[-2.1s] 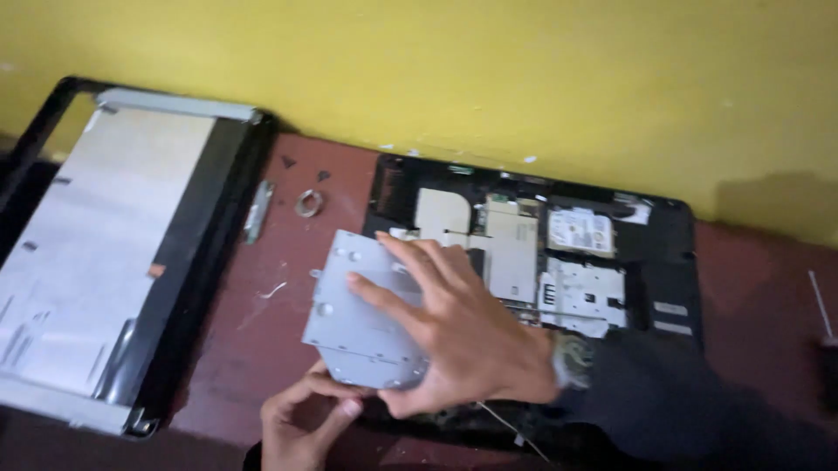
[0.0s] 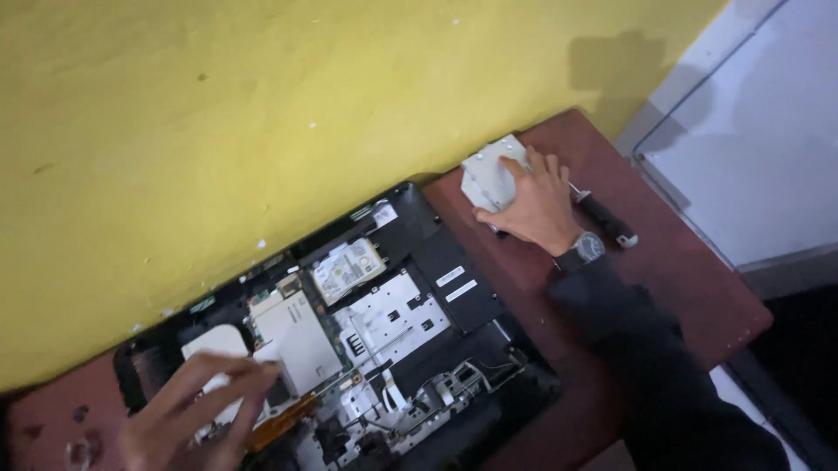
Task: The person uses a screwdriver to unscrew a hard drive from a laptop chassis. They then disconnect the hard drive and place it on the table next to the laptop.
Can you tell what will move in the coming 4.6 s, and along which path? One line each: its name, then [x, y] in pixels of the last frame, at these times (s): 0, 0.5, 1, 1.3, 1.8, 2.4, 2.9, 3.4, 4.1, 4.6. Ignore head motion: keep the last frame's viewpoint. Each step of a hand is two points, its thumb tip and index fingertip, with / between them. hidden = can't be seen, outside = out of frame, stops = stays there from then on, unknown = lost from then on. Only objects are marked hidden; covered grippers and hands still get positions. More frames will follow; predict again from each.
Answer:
long screwdriver with orange handle: [288, 419] hidden hidden hidden hidden [303, 385] [277, 376] [449, 232] [466, 227] [468, 230]
left hand: [280, 387]/[290, 364] [465, 181]/[480, 164] [499, 162]/[515, 151] [488, 161]/[507, 151] [363, 301]/[363, 279] [315, 398]/[314, 379] [305, 352]/[303, 349] [359, 363]/[364, 332] [373, 356]/[368, 339] [377, 349]/[377, 319]
right hand: [470, 216]/[502, 159] [508, 182]/[525, 144] [532, 155]/[546, 131] [531, 148]/[547, 129] [453, 225]/[451, 210] [440, 250]/[435, 215] [397, 322]/[376, 295] [443, 247]/[434, 246] [459, 231]/[458, 235] [459, 236]/[458, 238]

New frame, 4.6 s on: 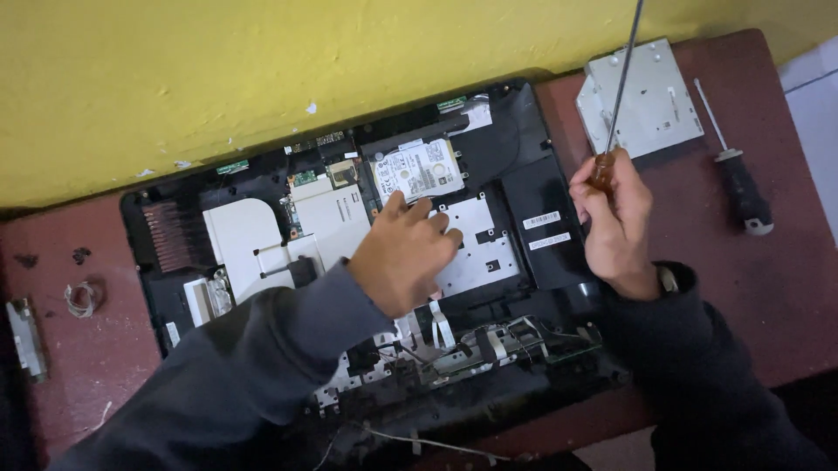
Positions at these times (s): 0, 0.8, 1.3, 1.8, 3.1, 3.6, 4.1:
long screwdriver with orange handle: [601, 179] [594, 174] [587, 177] [585, 176] [586, 178] [583, 178] [593, 181]
left hand: [434, 283]/[443, 249] [448, 242]/[440, 215] [485, 268]/[495, 261] [488, 252]/[493, 260] [370, 225]/[382, 173] [389, 242]/[389, 209] [275, 252]/[222, 190]
right hand: [580, 180]/[577, 182] [573, 179]/[568, 179] [566, 179]/[564, 176] [566, 178]/[562, 177] [565, 177]/[563, 179] [559, 181]/[562, 178] [545, 192]/[578, 185]

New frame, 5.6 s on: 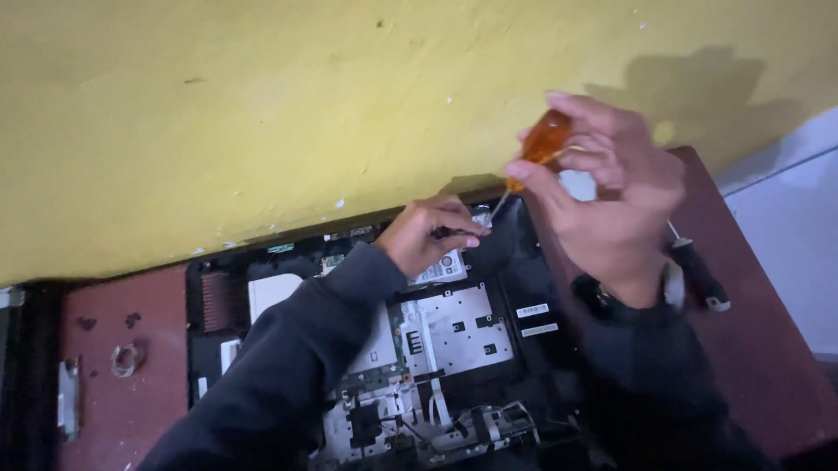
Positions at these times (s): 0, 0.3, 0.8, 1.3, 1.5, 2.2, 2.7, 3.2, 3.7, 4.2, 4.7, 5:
long screwdriver with orange handle: [541, 147] [517, 146] [505, 155] [519, 167] [516, 168] [512, 173] [512, 179] [511, 173] [510, 182] [509, 182] [506, 174] [506, 184]
left hand: [479, 246]/[488, 231] [473, 246]/[479, 238] [471, 249]/[477, 245] [470, 250]/[477, 244] [471, 250]/[480, 241] [474, 249]/[483, 241] [471, 248]/[479, 242] [472, 246]/[481, 239] [472, 247]/[480, 243] stops
right hand: [511, 158]/[560, 101] [488, 161]/[525, 107] [477, 172]/[504, 121] [506, 154]/[524, 126] [507, 153]/[526, 133] [509, 158]/[521, 151] [506, 163]/[525, 162] [522, 154]/[523, 148] [508, 163]/[524, 164] [512, 173]/[525, 181] [516, 171]/[513, 152] [503, 175]/[513, 165]

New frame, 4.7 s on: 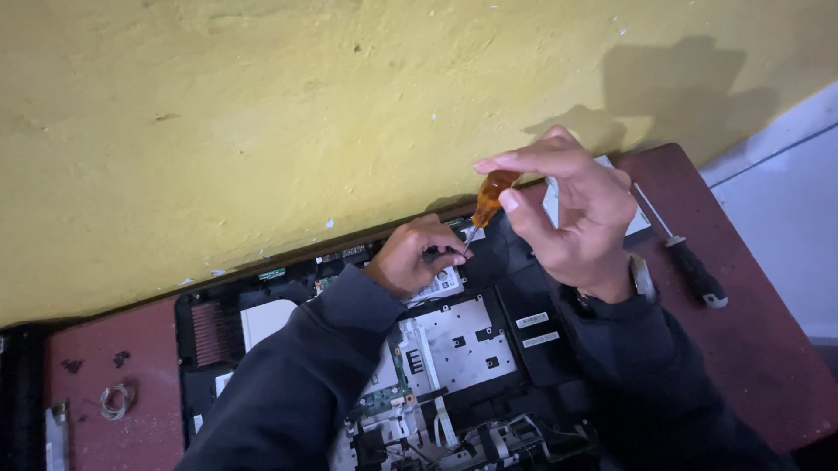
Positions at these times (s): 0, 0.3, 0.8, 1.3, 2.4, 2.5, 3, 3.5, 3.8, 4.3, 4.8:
right hand: [503, 190]/[499, 171] [490, 194]/[500, 183] [490, 189]/[503, 184] [496, 189]/[509, 184] [506, 175]/[510, 175] [505, 177]/[504, 171] [500, 193]/[493, 189] [492, 182]/[500, 180] [492, 196]/[490, 187] [499, 190]/[494, 184] [510, 183]/[507, 164]

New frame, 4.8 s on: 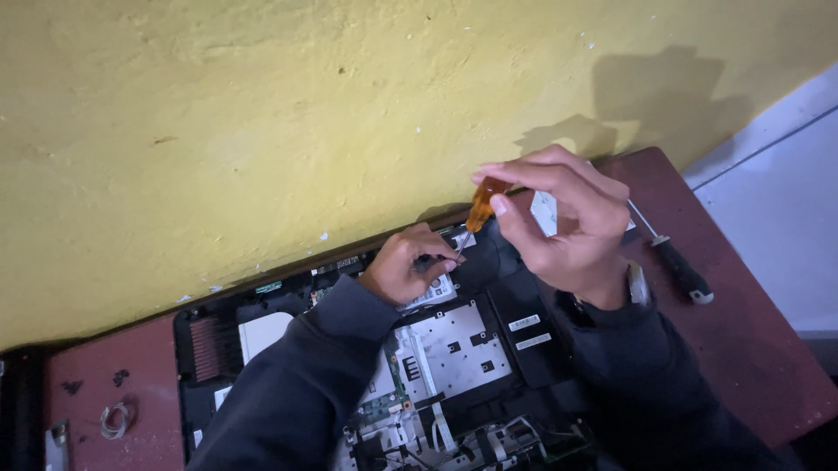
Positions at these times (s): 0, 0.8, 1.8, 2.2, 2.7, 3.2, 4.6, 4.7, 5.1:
right hand: [491, 190]/[487, 173] [484, 202]/[478, 186] [494, 194]/[478, 190] [481, 194]/[483, 195] [473, 206]/[486, 206] [478, 209]/[501, 213] [477, 200]/[500, 206] [485, 197]/[493, 186] [484, 195]/[492, 197]

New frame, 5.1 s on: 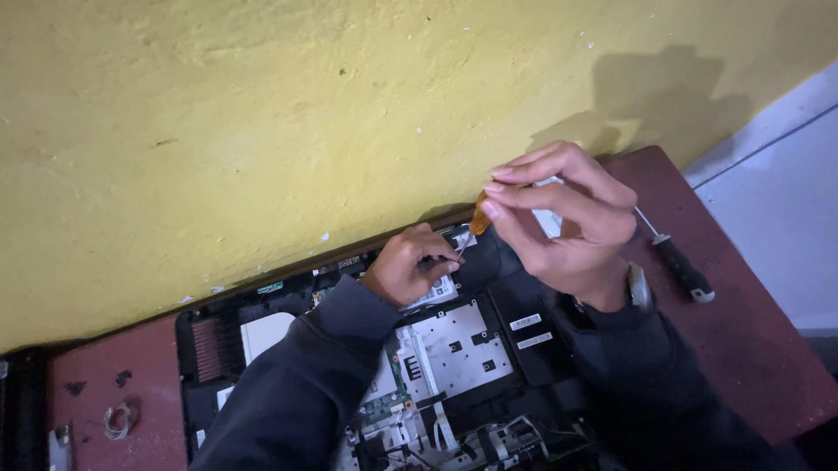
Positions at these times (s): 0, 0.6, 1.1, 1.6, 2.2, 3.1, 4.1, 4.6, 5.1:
left hand: [459, 268]/[461, 265] [442, 262]/[464, 259] [438, 265]/[466, 250] [449, 270]/[465, 250] [453, 271]/[461, 250] [455, 271]/[462, 250] [438, 263]/[463, 252] [448, 272]/[462, 252] [448, 273]/[462, 254]
right hand: [483, 193]/[491, 194] [468, 212]/[489, 197] [467, 207]/[488, 198] [465, 203]/[484, 182] [477, 196]/[479, 180] [475, 196]/[483, 180] [485, 189]/[486, 175] [475, 198]/[478, 182] [476, 201]/[479, 182]

